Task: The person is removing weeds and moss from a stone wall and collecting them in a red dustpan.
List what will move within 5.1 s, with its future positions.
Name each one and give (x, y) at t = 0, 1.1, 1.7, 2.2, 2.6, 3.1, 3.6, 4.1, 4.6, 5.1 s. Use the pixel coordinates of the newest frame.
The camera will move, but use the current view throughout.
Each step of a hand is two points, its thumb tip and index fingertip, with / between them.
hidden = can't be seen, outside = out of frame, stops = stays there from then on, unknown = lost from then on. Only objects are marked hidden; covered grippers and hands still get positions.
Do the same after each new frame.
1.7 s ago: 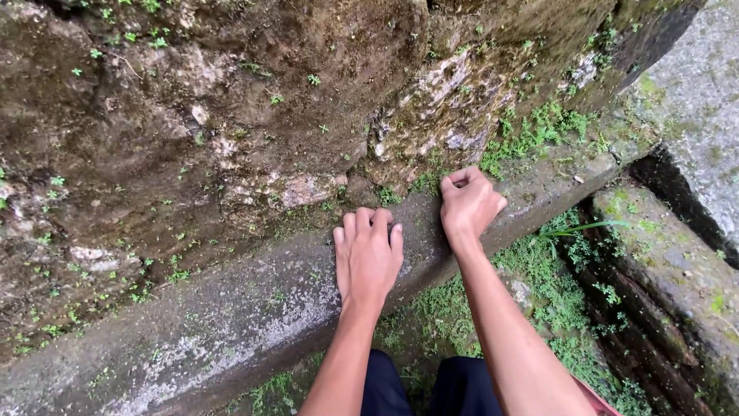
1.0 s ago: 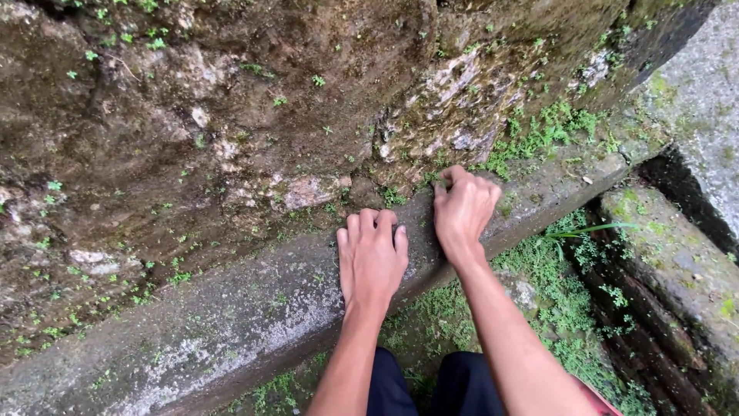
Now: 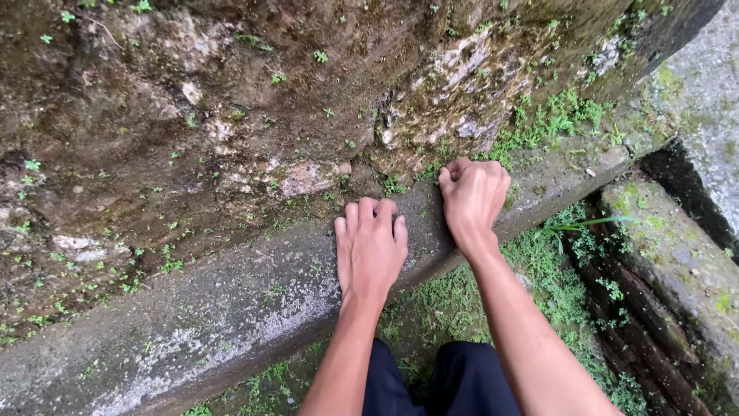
clump of small weeds and moss: (448, 173) (439, 181) (437, 187) (478, 205) hidden hidden hidden (466, 219) stops
left hand: (399, 218)/(389, 210) (401, 220)/(390, 213) (401, 219)/(389, 213) (399, 219)/(389, 214) (399, 219)/(389, 212) (400, 219)/(389, 213) (401, 218)/(390, 211) (405, 214)/(388, 213) (400, 212)/(385, 191) (382, 220)/(373, 207)
right hand: (447, 172)/(452, 171) (416, 175)/(435, 167) (415, 189)/(436, 178) (461, 204)/(472, 193) (452, 166)/(467, 172) (428, 174)/(447, 171) (436, 187)/(447, 192) (433, 150)/(448, 155) (431, 194)/(431, 180) (408, 216)/(413, 198)

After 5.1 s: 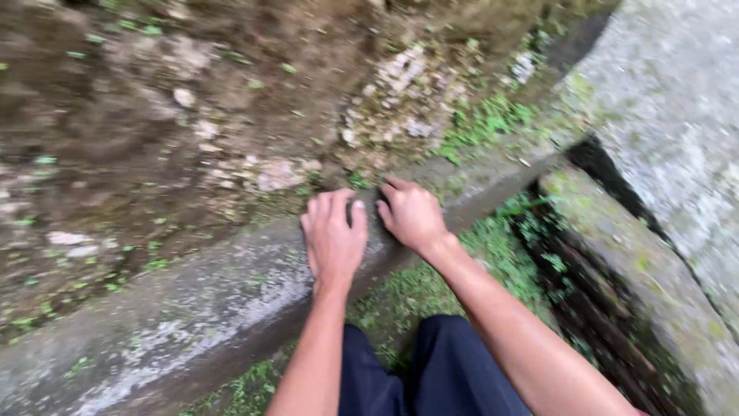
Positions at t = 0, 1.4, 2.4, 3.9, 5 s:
left hand: (358, 205)/(350, 195) (351, 209)/(346, 192) (365, 212)/(356, 198) (369, 194)/(362, 199) (355, 217)/(363, 206)
right hand: (382, 204)/(385, 189) (383, 207)/(385, 191) (373, 197)/(375, 201) (395, 206)/(394, 193) (394, 205)/(393, 194)

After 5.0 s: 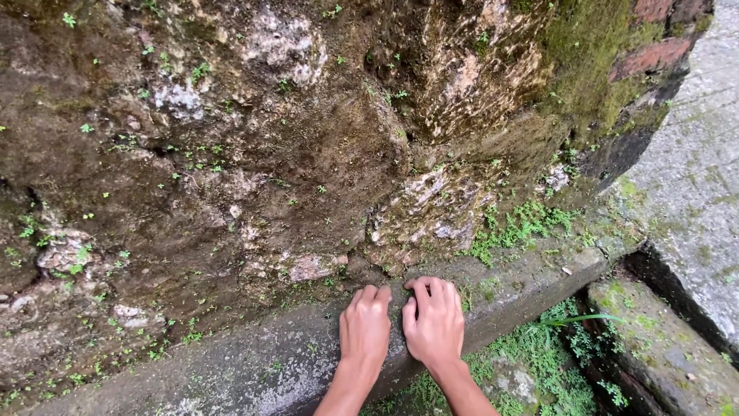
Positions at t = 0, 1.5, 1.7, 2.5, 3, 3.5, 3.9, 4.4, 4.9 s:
clump of small weeds and moss: (464, 299) (464, 299) (404, 308) (398, 319) (383, 310) (368, 312) outside hidden hidden
left hand: (375, 305)/(383, 295) (336, 318)/(346, 300) (332, 316)/(338, 299) (341, 316)/(344, 297) (341, 314)/(343, 295) (339, 319)/(344, 300) outside (384, 328)/(363, 305) (500, 344)/(499, 315)
right hand: (412, 300)/(412, 287) (478, 282)/(478, 270) (418, 291)/(425, 278) (467, 255)/(472, 255) (388, 305)/(399, 280) (383, 316)/(375, 309) outside outside (590, 373)/(604, 345)

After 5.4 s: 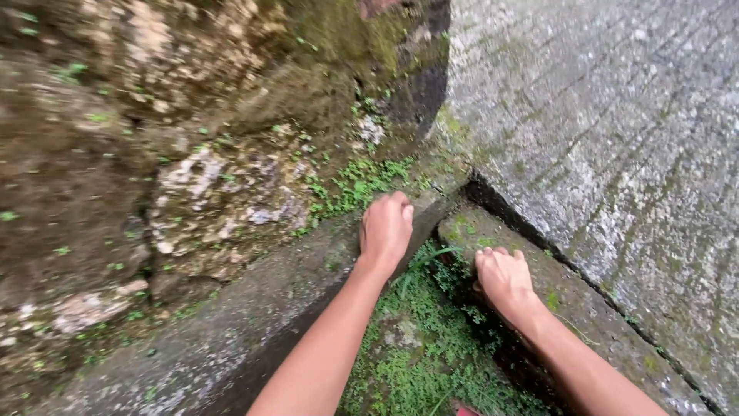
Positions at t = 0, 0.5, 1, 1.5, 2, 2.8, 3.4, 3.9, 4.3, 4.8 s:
tuft of leafy green weeds: (385, 172) (385, 172) (385, 172) (385, 172) (385, 166) (372, 168) (369, 182) (373, 178) (370, 190) (370, 182)
left hand: (409, 209)/(405, 206) (418, 181)/(429, 175) (353, 213)/(369, 196) (363, 212)/(366, 199) (367, 210)/(366, 201) (369, 208)/(365, 201) (371, 211)/(365, 203) (371, 210)/(365, 202) (369, 208)/(364, 202) (368, 208)/(361, 209)
right hand: (478, 279)/(484, 264) (476, 284)/(486, 257) (466, 261)/(474, 253) (385, 166)/(400, 158) (390, 177)/(404, 166) (384, 175)/(408, 164) (380, 192)/(382, 189) (386, 167)/(392, 171) (380, 199)/(382, 193) (374, 183)/(380, 181)

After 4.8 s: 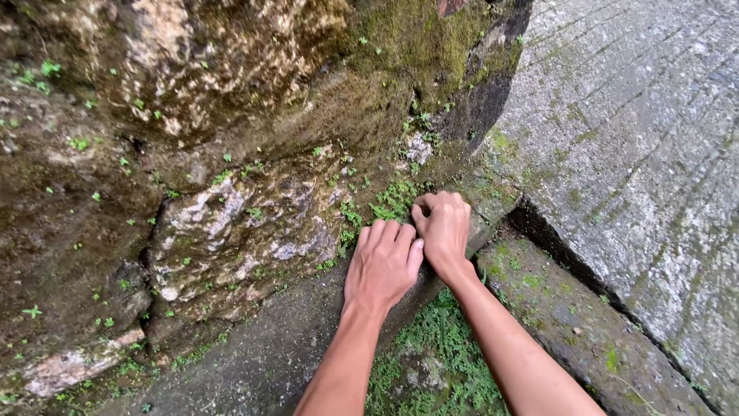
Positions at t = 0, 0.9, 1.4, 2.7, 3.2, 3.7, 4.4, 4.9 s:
tuft of leafy green weeds: (416, 210) (413, 217) (393, 224) (394, 231) (395, 232) (391, 238) (389, 234) (400, 227)
left hand: (418, 244)/(408, 243) (372, 278)/(374, 276) (353, 288)/(351, 287) (361, 290)/(353, 282) stops
right hand: (417, 210)/(424, 207) (404, 216)/(412, 210) (402, 235)/(403, 234) (403, 229)/(405, 227) (376, 236)/(399, 225) (366, 231)/(389, 225) (381, 232)/(393, 231) (405, 232)/(407, 237)

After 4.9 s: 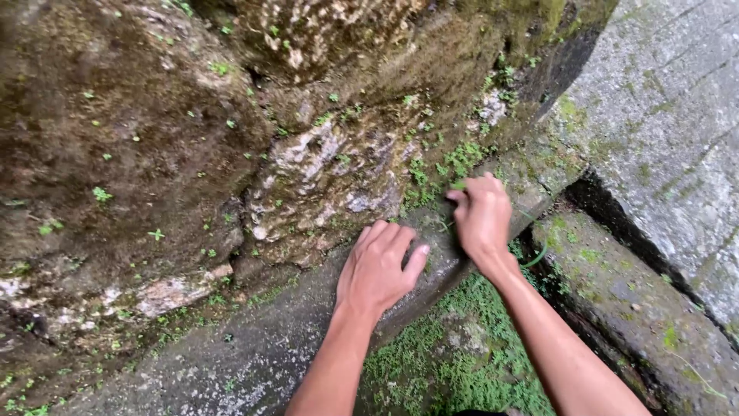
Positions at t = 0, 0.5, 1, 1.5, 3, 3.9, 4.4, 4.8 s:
tuft of leafy green weeds: (457, 188) (474, 197) (437, 233) (465, 250) hidden hidden hidden hidden
right hand: (462, 193)/(463, 199) (468, 200)/(468, 187) (466, 209)/(454, 217) (458, 244)/(462, 262) (417, 201)/(438, 203) (423, 204)/(440, 205) (406, 180)/(435, 186) (407, 178)/(439, 183)

